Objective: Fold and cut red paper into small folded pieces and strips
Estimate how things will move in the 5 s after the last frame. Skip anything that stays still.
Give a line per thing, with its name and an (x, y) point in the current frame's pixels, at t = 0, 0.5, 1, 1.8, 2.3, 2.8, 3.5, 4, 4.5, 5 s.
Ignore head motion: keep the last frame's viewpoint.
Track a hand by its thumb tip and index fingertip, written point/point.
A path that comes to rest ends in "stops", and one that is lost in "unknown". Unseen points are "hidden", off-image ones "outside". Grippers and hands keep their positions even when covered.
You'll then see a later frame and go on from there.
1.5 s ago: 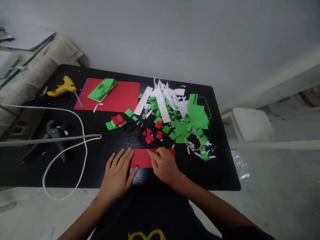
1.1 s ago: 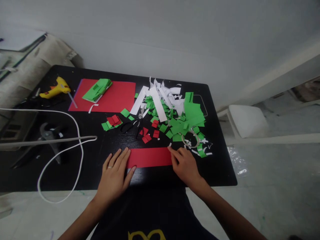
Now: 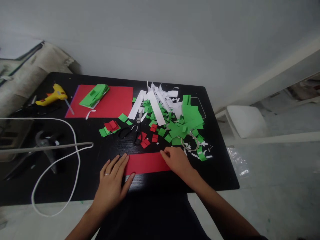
red paper sheet: (147, 163) (147, 162) (151, 166) (143, 164) (150, 165) (146, 164) (142, 168) (142, 170) (142, 169) (144, 171)
left hand: (132, 173)/(130, 156) (133, 170)/(132, 159) (153, 153)/(150, 160) (129, 155)/(124, 168) (150, 152)/(145, 159) (132, 154)/(126, 166) (119, 152)/(119, 164) (118, 158)/(108, 160) (120, 159)/(109, 163) (119, 152)/(122, 147)
right hand: (162, 151)/(165, 159) (165, 150)/(169, 158) (158, 156)/(158, 157) (158, 156)/(158, 158) (158, 156)/(158, 157) (158, 156)/(158, 158) (149, 181)/(145, 167) (148, 180)/(145, 165) (148, 181)/(144, 162) (149, 165)/(148, 160)

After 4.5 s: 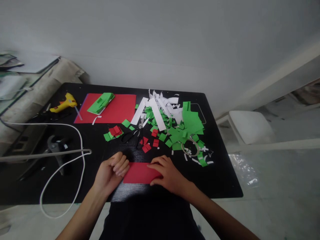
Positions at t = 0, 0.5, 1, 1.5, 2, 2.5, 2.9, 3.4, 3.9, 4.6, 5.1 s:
red paper sheet: (143, 173) (145, 175) (149, 179) (150, 158) (150, 156) (149, 154) (144, 165) (141, 166) (157, 172) (160, 175) (161, 176)
left hand: (122, 162)/(112, 166) (121, 155)/(124, 151) (131, 158)/(133, 157) (129, 152)/(125, 150) (130, 156)/(130, 151) (128, 157)/(129, 154) (140, 165)/(142, 167) (118, 149)/(119, 153) (139, 154)/(141, 151) (140, 158)/(137, 151) (143, 161)/(138, 157)
right hand: (149, 186)/(145, 167) (150, 169)/(149, 165) (165, 157)/(154, 155) (167, 154)/(164, 154) (167, 154)/(167, 149) (170, 151)/(170, 150) (150, 168)/(147, 167) (168, 173)/(167, 176) (145, 170)/(139, 162) (148, 182)/(144, 157) (149, 182)/(144, 158)

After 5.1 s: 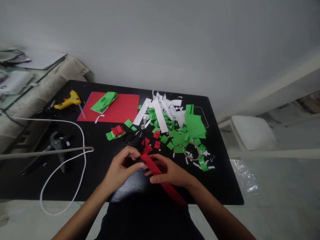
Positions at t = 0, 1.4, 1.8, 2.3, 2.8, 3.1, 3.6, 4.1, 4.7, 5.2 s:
red paper sheet: (162, 179) (151, 180) (154, 180) (155, 178) (157, 180) (157, 183) (157, 183) (156, 184) (152, 183) (152, 184)
left hand: (144, 162)/(139, 158) (149, 147)/(149, 151) (151, 145)/(151, 149) (152, 145)/(151, 150) (153, 144)/(150, 150) (152, 146)/(148, 152) (152, 146)/(150, 151) (153, 147)/(151, 151) (144, 146)/(145, 150) (144, 145)/(143, 151)
right hand: (150, 184)/(145, 160) (152, 148)/(152, 149) (153, 145)/(153, 148) (154, 145)/(153, 147) (155, 145)/(155, 146) (156, 146)/(156, 148) (158, 146)/(158, 147) (164, 146)/(163, 146) (166, 143)/(165, 151) (165, 143)/(165, 152)

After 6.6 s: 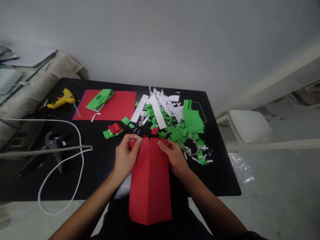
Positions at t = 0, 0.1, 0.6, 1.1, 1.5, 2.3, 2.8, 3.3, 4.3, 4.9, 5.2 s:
red paper sheet: (150, 181) (151, 181) (151, 178) (150, 168) (151, 162) (150, 159) (151, 154) (147, 151) (152, 148) stops
left hand: (141, 139)/(139, 139) (140, 138)/(139, 138) (142, 143)/(144, 145) (138, 138)/(141, 141) (142, 144)/(145, 147) (139, 141)/(142, 144) (136, 143)/(139, 144) (137, 139)/(137, 141) (136, 145)/(134, 152) (134, 147)/(131, 154) (133, 147)/(131, 153)
right hand: (158, 141)/(157, 142) (158, 142)/(156, 144) (162, 141)/(164, 148) (158, 143)/(155, 145) (164, 142)/(161, 141) (159, 143)/(157, 144) (163, 143)/(161, 144) (156, 150)/(154, 146) (162, 147)/(162, 144) stops

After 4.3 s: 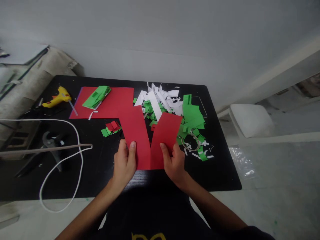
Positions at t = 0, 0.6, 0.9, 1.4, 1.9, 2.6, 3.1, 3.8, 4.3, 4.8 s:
red paper sheet: (151, 145) (151, 145) (151, 145) (153, 144) (154, 144) (170, 137) (174, 133) (170, 132) (171, 128) (173, 125)
red paper strip: hidden hidden hidden hidden hidden (126, 131) (149, 147) stops
black-handled scissors: hidden hidden hidden hidden hidden hidden (136, 126) (133, 127) (130, 136) (131, 140)
left hand: (135, 143)/(133, 149) (133, 145)/(130, 152) (132, 145)/(130, 151) (132, 144)/(130, 150) (131, 144)/(130, 151) (126, 140)/(123, 147) (137, 135)/(135, 137) (134, 135)/(126, 133) (136, 151)/(132, 145) (135, 151)/(136, 155)
right hand: (162, 144)/(161, 140) (161, 145)/(161, 141) (161, 145)/(161, 142) (163, 144)/(162, 142) (163, 145)/(163, 142) (168, 141)/(168, 139) (173, 138)/(171, 144) (165, 141)/(167, 139) (171, 133)/(169, 130) (170, 132)/(170, 130)

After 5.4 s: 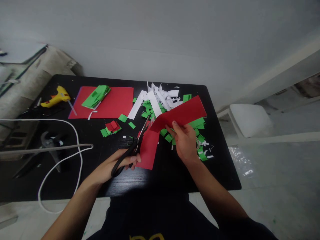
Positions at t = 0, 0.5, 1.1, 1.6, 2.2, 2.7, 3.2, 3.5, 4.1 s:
red paper sheet: (179, 114) (164, 123) (169, 116) (185, 112) (171, 121) stops
black-handled scissors: (135, 145) (139, 147) (140, 146) (138, 146) (146, 143) stops
small white paper scrap: hidden (158, 123) (169, 120) hidden hidden hidden hidden hidden hidden
right hand: (173, 120)/(174, 119) (168, 126)/(172, 114) (170, 121)/(169, 120) (185, 121)/(188, 114) (171, 129)/(175, 126) stops

